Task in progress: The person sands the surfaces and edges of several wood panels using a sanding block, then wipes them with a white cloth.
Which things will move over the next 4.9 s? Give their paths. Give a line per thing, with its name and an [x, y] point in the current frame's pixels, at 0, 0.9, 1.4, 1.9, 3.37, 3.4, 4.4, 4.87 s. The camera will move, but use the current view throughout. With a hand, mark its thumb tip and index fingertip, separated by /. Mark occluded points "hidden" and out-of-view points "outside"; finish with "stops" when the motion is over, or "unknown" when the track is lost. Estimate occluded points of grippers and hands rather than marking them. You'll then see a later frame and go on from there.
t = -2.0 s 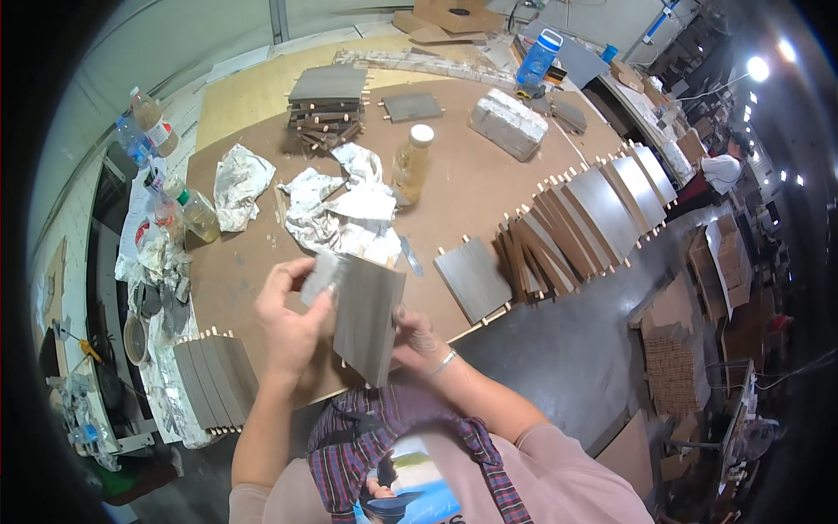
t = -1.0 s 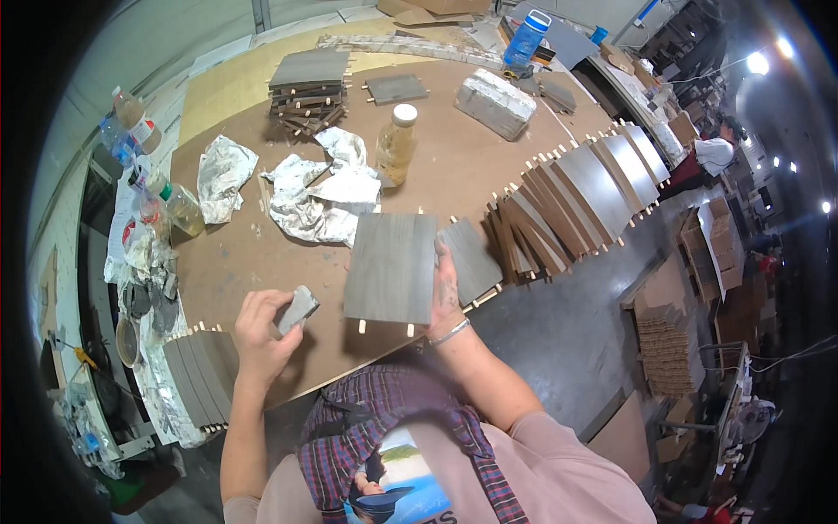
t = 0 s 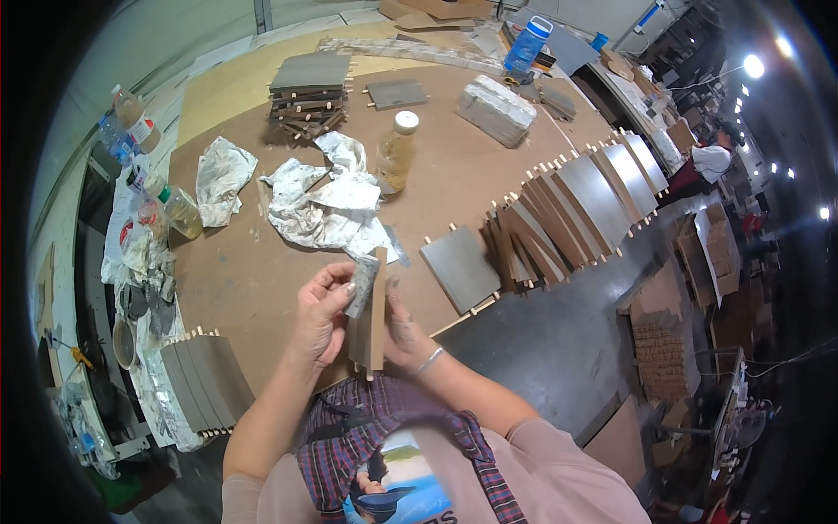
grey wood panel with dowels: [371, 314] [381, 321] [407, 282] [457, 256] [475, 273] stops
grey wood panel with dowels: [232, 373] [232, 373] [232, 373] [232, 373] [384, 329] [402, 326] [422, 305] [421, 302]
grey sanding block: [360, 284] [346, 282] [377, 330] [333, 339] [325, 319] [327, 317] [403, 342] [411, 381]
left hand: [351, 285]/[353, 266] [343, 290]/[332, 267] [363, 347]/[371, 319] [326, 355]/[324, 327] [321, 335]/[316, 305] [324, 332]/[317, 302] [386, 356]/[399, 330] [394, 388]/[412, 367]
right hand: [393, 276]/[356, 283] [400, 330]/[365, 300] [455, 244]/[406, 237] [426, 271]/[462, 230] [418, 287]/[375, 282] [424, 283]/[379, 277] [400, 276]/[363, 270] [405, 258]/[365, 260]

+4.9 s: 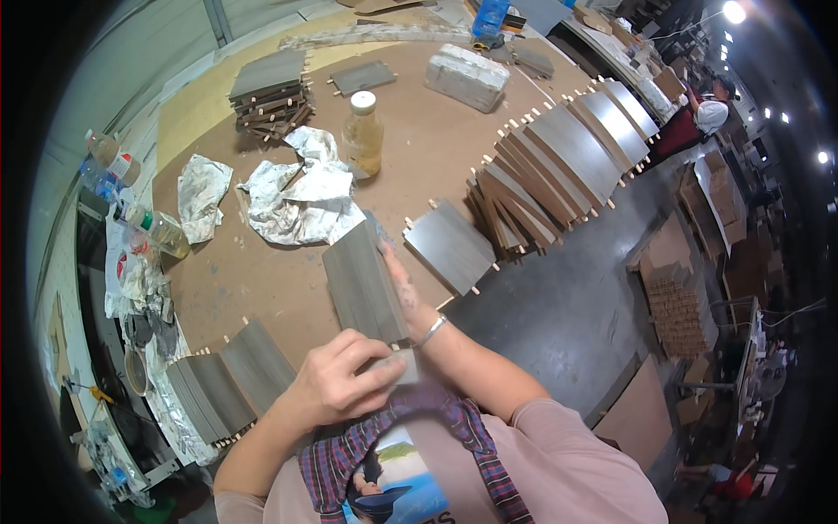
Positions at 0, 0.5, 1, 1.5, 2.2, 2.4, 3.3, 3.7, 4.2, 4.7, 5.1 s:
grey wood panel with dowels: [364, 286] [378, 275] [392, 265] [394, 256] [361, 306] [367, 300] [372, 311] [378, 314] [377, 316] [369, 286] [372, 294]
grey sanding block: [397, 368] hidden hidden hidden [302, 260] [344, 272] [310, 267] [351, 279] [366, 293] [405, 334] [318, 247]
left hand: [382, 377]/[395, 354] [356, 292]/[347, 260] [328, 320]/[325, 293] [308, 327]/[302, 298] [289, 265]/[291, 238] [331, 273]/[336, 254] [319, 276]/[306, 258] [354, 290]/[340, 263] [359, 299]/[348, 273] [391, 340]/[399, 315] [315, 257]/[311, 232]
right hand: [382, 241]/[343, 249] [397, 300]/[355, 271] [439, 231]/[390, 225] [436, 223]/[392, 217] [377, 277]/[357, 261] [394, 261]/[352, 277] [419, 297]/[360, 274] [410, 294]/[364, 281] [413, 306]/[362, 268] [398, 256]/[357, 263] [399, 250]/[354, 259]

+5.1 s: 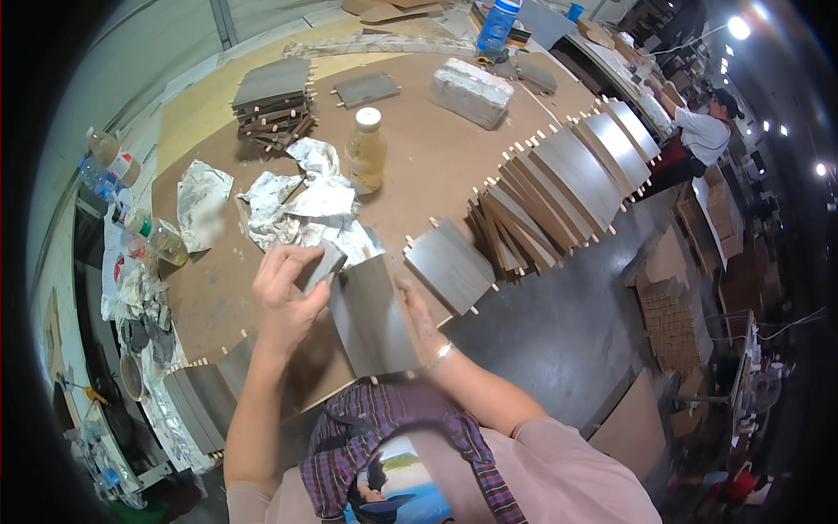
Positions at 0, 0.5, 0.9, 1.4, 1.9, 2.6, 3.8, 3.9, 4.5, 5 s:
grey wood panel with dowels: [375, 316] [395, 283] [394, 286] [405, 285] [406, 278] [370, 324] [385, 343] [381, 345] [385, 354] [383, 356]
grey sanding block: [321, 267] [369, 334] [368, 339] [317, 324] [323, 310] [334, 288] [333, 309] [324, 296] [325, 334] [285, 308]
left hand: [318, 277]/[315, 252] [358, 353]/[371, 333] [353, 357]/[373, 338] [311, 344]/[320, 318] [323, 331]/[321, 306] [330, 303]/[321, 274] [326, 323]/[324, 300] [324, 316]/[321, 293] [312, 346]/[307, 323] [291, 327]/[281, 302]
right hand: [401, 271]/[355, 277] [435, 243]/[379, 238] [432, 248]/[380, 242] [450, 253]/[392, 238] [459, 256]/[413, 224] [390, 295]/[374, 273] [402, 308]/[384, 295] [399, 312]/[381, 299] [404, 314]/[383, 300] [399, 322]/[379, 315]

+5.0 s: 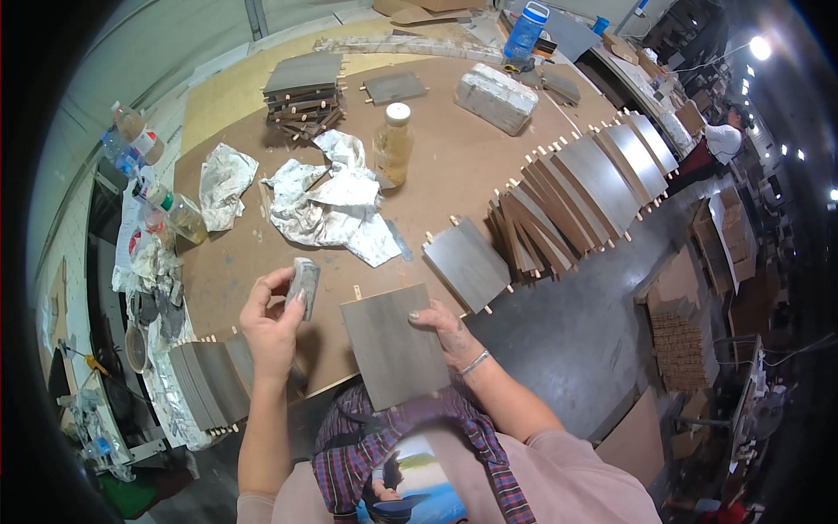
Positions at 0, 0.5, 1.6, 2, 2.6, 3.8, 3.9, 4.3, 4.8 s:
grey wood panel with dowels: [395, 346] [405, 315] [360, 335] [339, 333] [347, 328] [359, 334] [359, 336] [365, 340] [374, 340]
grey sanding block: [302, 288] [363, 265] hidden hidden [136, 299] [280, 273] [287, 282] [297, 285] [286, 290]
left hand: [307, 308]/[300, 282] [360, 284]/[353, 258] [139, 309]/[133, 298] [139, 310]/[133, 302] [154, 300]/[167, 287] [316, 300]/[303, 278] [322, 304]/[310, 281] [320, 303]/[313, 278] [301, 305]/[295, 280]
right hand: [414, 313]/[395, 305] [417, 306]/[412, 282] [379, 315]/[377, 293] [357, 312]/[361, 293] [367, 297]/[367, 277] [377, 311]/[375, 294] [378, 312]/[376, 295] [379, 308]/[376, 297] [393, 307]/[387, 296]

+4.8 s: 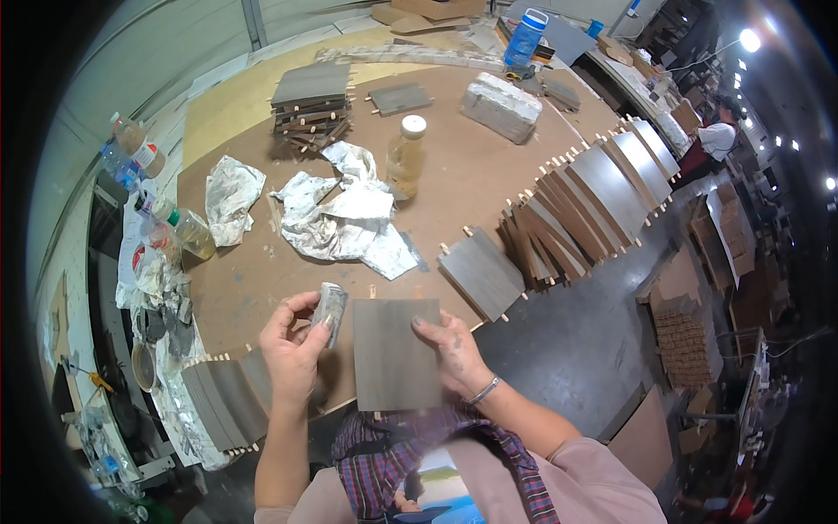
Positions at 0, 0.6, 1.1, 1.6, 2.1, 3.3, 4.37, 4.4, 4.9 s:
grey wood panel with dowels: [397, 354] [428, 353] [431, 341] [412, 337] [415, 339] [424, 337] [411, 281] [412, 282] [418, 280]
grey sanding block: [329, 314] [240, 288] stops
large stained white cloth: [340, 212] [340, 212] [335, 211] [351, 259] [347, 250] [306, 247] stops
left hand: [322, 323]/[314, 298] [237, 295]/[232, 285] [337, 242]/[334, 215] [355, 258]/[349, 244] [354, 262]/[345, 237] [378, 288]/[370, 252] [349, 303]/[351, 297] [353, 309]/[355, 302] [351, 310]/[362, 306]
right hand: [416, 321]/[407, 310] [443, 326]/[436, 310] [446, 344]/[441, 316] [424, 344]/[419, 317] [422, 350]/[418, 318] [436, 343]/[432, 310] [429, 328]/[419, 288] [427, 323]/[417, 291] [436, 304]/[425, 294]

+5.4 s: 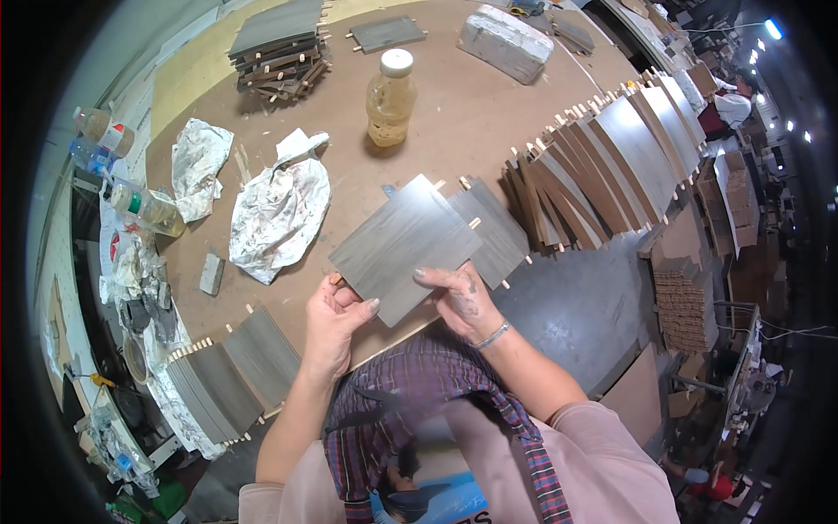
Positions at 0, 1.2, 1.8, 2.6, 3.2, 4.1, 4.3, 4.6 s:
grey wood panel with dowels: [405, 249] [383, 240] [389, 244] [405, 248] [431, 256] [445, 236] [427, 244] [431, 251]
grey sanding block: [212, 272] [335, 306] [359, 316] [311, 307] [209, 269] [201, 298] stops
large stained white cloth: [279, 211] [279, 211] [279, 211] [279, 211] [279, 211] [400, 247] [359, 273] [356, 253]
left hand: [375, 297]/[357, 268] [312, 332]/[327, 299] [356, 333]/[382, 317] [307, 325]/[320, 305] [210, 273]/[205, 260] [393, 295]/[409, 289] [364, 286]/[374, 276] [364, 295]/[378, 284]
right hand: [420, 272]/[413, 246] [438, 190]/[373, 193] [441, 202]/[381, 202] [468, 204]/[392, 201] [503, 221]/[419, 209] [470, 211]/[414, 192] [478, 210]/[415, 197] [485, 216]/[420, 205]

